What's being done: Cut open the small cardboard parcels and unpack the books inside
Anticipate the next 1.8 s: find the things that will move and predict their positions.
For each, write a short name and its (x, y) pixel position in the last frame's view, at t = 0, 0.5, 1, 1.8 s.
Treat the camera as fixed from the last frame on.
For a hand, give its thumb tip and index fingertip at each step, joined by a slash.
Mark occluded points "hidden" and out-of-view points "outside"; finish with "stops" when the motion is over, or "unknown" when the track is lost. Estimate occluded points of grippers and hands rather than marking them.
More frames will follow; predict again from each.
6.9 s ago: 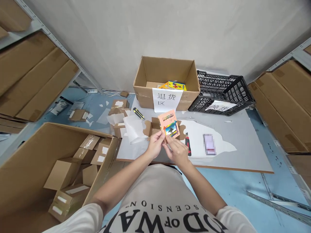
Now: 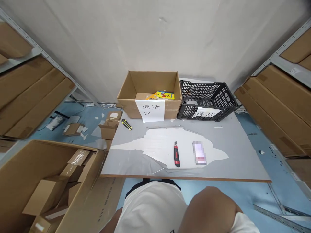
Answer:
taped small cardboard parcel: (48, 221) (48, 221) (48, 221) outside

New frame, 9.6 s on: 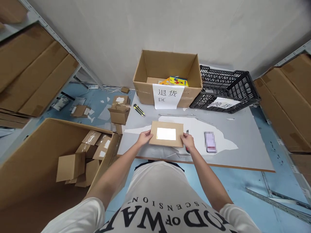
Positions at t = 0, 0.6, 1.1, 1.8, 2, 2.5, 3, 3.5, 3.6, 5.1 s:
left hand: (154, 134)/(154, 130) (152, 135)/(150, 130) (153, 145)/(154, 140) (152, 132)/(152, 132) (152, 133)/(152, 133) (153, 132)/(152, 130) (151, 144)/(151, 138) (151, 136)/(152, 132) (151, 132)/(151, 130) (152, 147)/(152, 140)
right hand: (181, 135)/(180, 134) (183, 138)/(184, 134) (180, 149)/(179, 142) (186, 135)/(185, 136) (184, 135)/(184, 139) (184, 133)/(183, 136) (180, 148)/(181, 140) (182, 141)/(180, 137) (183, 137)/(181, 134) unknown

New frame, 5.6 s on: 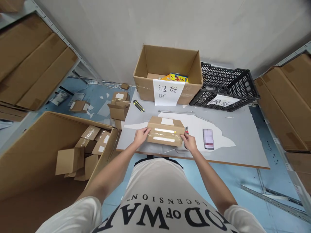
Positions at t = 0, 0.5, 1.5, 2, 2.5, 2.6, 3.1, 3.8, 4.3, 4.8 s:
red and black utility knife: (187, 134) (187, 134) (188, 137) (187, 135) (188, 117) (171, 118) (151, 119) (150, 115) (158, 120) (178, 123)
left hand: (150, 130)/(151, 130) (153, 127)/(153, 123) (153, 128)/(148, 120) (159, 136)/(158, 127) (156, 136)/(154, 127) (156, 136)/(154, 127) (155, 138)/(154, 127) (158, 141)/(159, 129) (157, 140)/(159, 130) (157, 138)/(159, 129)
right hand: (181, 136)/(180, 134) (181, 128)/(180, 130) (186, 139)/(191, 134) (185, 142)/(189, 135) (186, 126)/(188, 115) (180, 127)/(179, 116) (166, 127)/(159, 121) (166, 124)/(157, 120) (166, 124)/(160, 123) (187, 127)/(176, 124)

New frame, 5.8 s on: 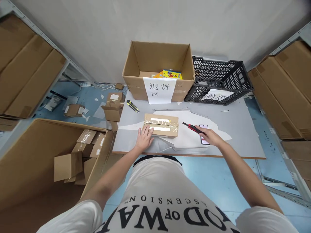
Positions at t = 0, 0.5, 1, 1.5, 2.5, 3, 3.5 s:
red and black utility knife: (194, 129) (186, 132) (185, 133) (187, 133) (187, 146) (192, 144) (185, 130)
left hand: (153, 138)/(154, 129) (161, 137)/(158, 117) (160, 137)/(159, 117) (160, 135)/(159, 117) (160, 135)/(159, 117) (160, 130)/(158, 116) (146, 116)/(146, 113)
right hand: (200, 134)/(194, 126) (188, 137)/(189, 129) (187, 137)/(188, 130) (189, 137)/(188, 130) (189, 150)/(188, 142) (195, 148)/(197, 141) (183, 136)/(188, 129)

